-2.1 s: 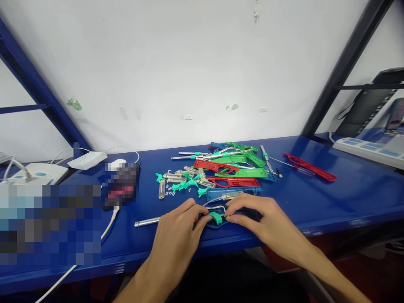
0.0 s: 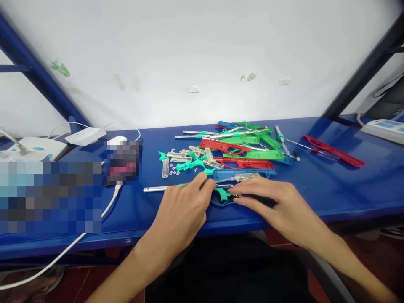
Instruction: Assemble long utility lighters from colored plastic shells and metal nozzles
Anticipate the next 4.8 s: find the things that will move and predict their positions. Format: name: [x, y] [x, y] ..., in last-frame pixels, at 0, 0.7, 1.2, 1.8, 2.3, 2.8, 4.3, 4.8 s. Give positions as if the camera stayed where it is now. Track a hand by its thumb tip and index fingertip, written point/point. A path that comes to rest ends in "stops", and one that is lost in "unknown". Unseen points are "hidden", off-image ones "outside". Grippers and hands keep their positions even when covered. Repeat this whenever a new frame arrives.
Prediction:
blue plastic lighter shell half: [235, 200] [235, 200] [235, 200] [237, 199] [237, 199] [238, 200] [240, 210] [240, 210]
metal nozzle with teal collar: [174, 188] [167, 189] [166, 192] [164, 193] [164, 195] [165, 194] [170, 187] [173, 188]
left hand: [195, 191]/[208, 191] [192, 191]/[207, 191] [192, 191]/[208, 193] [191, 191]/[207, 191] [199, 194]/[212, 195] [209, 191]/[211, 195] [212, 191]/[212, 197] [210, 193]/[212, 199]
right hand: [236, 199]/[227, 195] [236, 198]/[225, 195] [236, 198]/[225, 195] [237, 199]/[227, 196] [236, 198]/[228, 187] [234, 198]/[232, 190] [235, 195]/[260, 214] [237, 195]/[256, 214]

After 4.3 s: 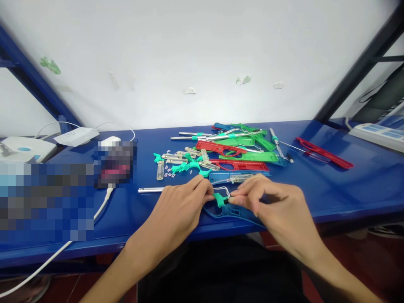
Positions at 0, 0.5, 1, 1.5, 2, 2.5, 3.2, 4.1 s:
metal nozzle with teal collar: [165, 189] [168, 190] [169, 191] [170, 191] [168, 191] [164, 199] [161, 204] [158, 205]
left hand: [208, 193]/[208, 199] [206, 196]/[208, 202] [212, 200]/[210, 202] [209, 199]/[211, 202] [212, 196]/[212, 200] [212, 198]/[213, 205] [207, 202]/[211, 205] [214, 199]/[211, 201]
right hand: [230, 197]/[255, 217] [232, 198]/[251, 216] [228, 197]/[234, 203] [233, 194]/[241, 211] [237, 194]/[239, 208] [236, 193]/[237, 209] [235, 191]/[240, 213] [234, 194]/[233, 210]

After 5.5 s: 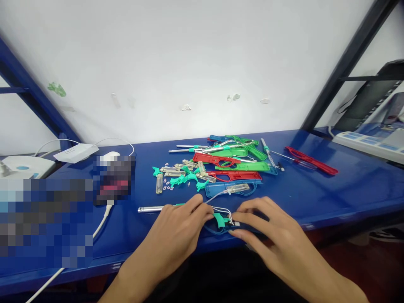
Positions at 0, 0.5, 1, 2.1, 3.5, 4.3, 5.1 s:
blue plastic lighter shell half: [231, 227] [229, 226] [229, 226] [222, 219] [223, 221] [223, 218] [229, 217]
metal nozzle with teal collar: [169, 207] [172, 206] [170, 207] [182, 206] [174, 213] stops
teal trigger with wired igniter: [221, 221] [220, 219] [219, 220] [217, 214] [217, 216] [216, 214] [216, 212]
left hand: [199, 215]/[211, 217] [186, 220]/[208, 216] [190, 219]/[208, 216] [177, 209]/[190, 191] [167, 218]/[190, 215] [166, 218]/[190, 209] [178, 214]/[194, 215]
right hand: [236, 226]/[229, 220] [235, 226]/[231, 222] [238, 228]/[228, 222] [243, 220]/[230, 217] [242, 220]/[229, 217] [241, 220]/[229, 217] [239, 223]/[231, 210]

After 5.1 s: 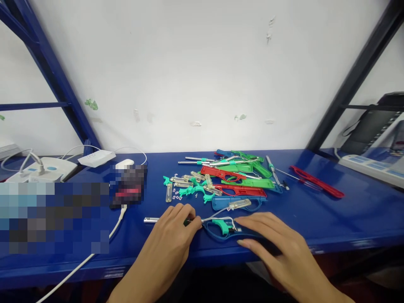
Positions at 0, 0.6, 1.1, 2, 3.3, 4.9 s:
clear lighter fuel tank: [240, 205] [240, 204] [241, 206] [244, 221] [247, 221] [252, 223]
left hand: [186, 224]/[201, 227] [183, 225]/[199, 226] [185, 223]/[200, 227] [182, 227]/[211, 218] [182, 227]/[216, 219] [233, 235]/[234, 218]
right hand: [244, 238]/[237, 224] [243, 209]/[233, 202] [243, 208]/[235, 206] [253, 222]/[241, 221] [235, 236]/[226, 224] unknown

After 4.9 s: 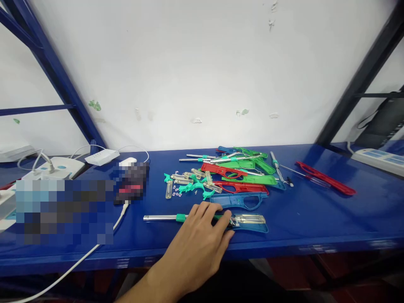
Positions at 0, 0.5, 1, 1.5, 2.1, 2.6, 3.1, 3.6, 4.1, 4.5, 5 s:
green plastic lighter shell half: [258, 179] [258, 179] [258, 179] [257, 179] [258, 175] [282, 168] [281, 165] [242, 191] [232, 194] [233, 198] [231, 212]
left hand: [231, 231]/[234, 215] [230, 231]/[234, 214] [227, 230]/[234, 212] [228, 229]/[233, 211] [223, 234]/[222, 220] [224, 233]/[222, 217] [219, 226]/[223, 220] [198, 203]/[204, 198] [192, 202]/[200, 196] [196, 206]/[203, 198] [195, 209]/[202, 205]

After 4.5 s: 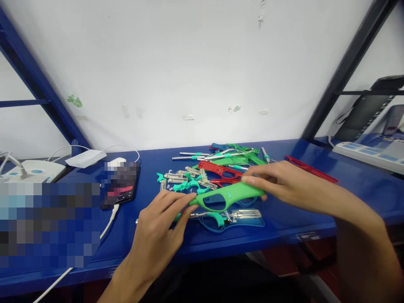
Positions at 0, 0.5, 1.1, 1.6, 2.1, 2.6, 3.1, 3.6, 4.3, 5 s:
blue plastic lighter shell half: [232, 221] [232, 221] [232, 221] [232, 221] [232, 221] [232, 221] [230, 226] [229, 226] [226, 210] [219, 208]
metal nozzle with teal collar: [178, 217] [178, 217] [178, 217] [178, 217] [178, 217] [178, 217] [141, 224] [143, 222] [144, 212] [141, 218]
green plastic lighter shell half: [229, 195] [228, 209] [230, 216] [231, 217] [230, 216] [229, 216] [230, 217] [229, 218] [228, 216] [222, 212]
left hand: [192, 206]/[199, 197] [191, 209]/[197, 205] [193, 216]/[198, 216] [194, 217]/[199, 217] [194, 218]/[199, 217] [195, 218]/[199, 218] [194, 218]/[200, 218] [194, 218]/[200, 218] [193, 216]/[199, 212] [189, 217]/[201, 209]
right hand: [243, 185]/[248, 192] [247, 222]/[240, 203] [249, 226]/[238, 208] [252, 228]/[238, 211] [249, 222]/[236, 207] [251, 223]/[235, 207] [249, 222]/[231, 210] [240, 223]/[234, 215] [238, 226]/[240, 218] [219, 220]/[217, 212]

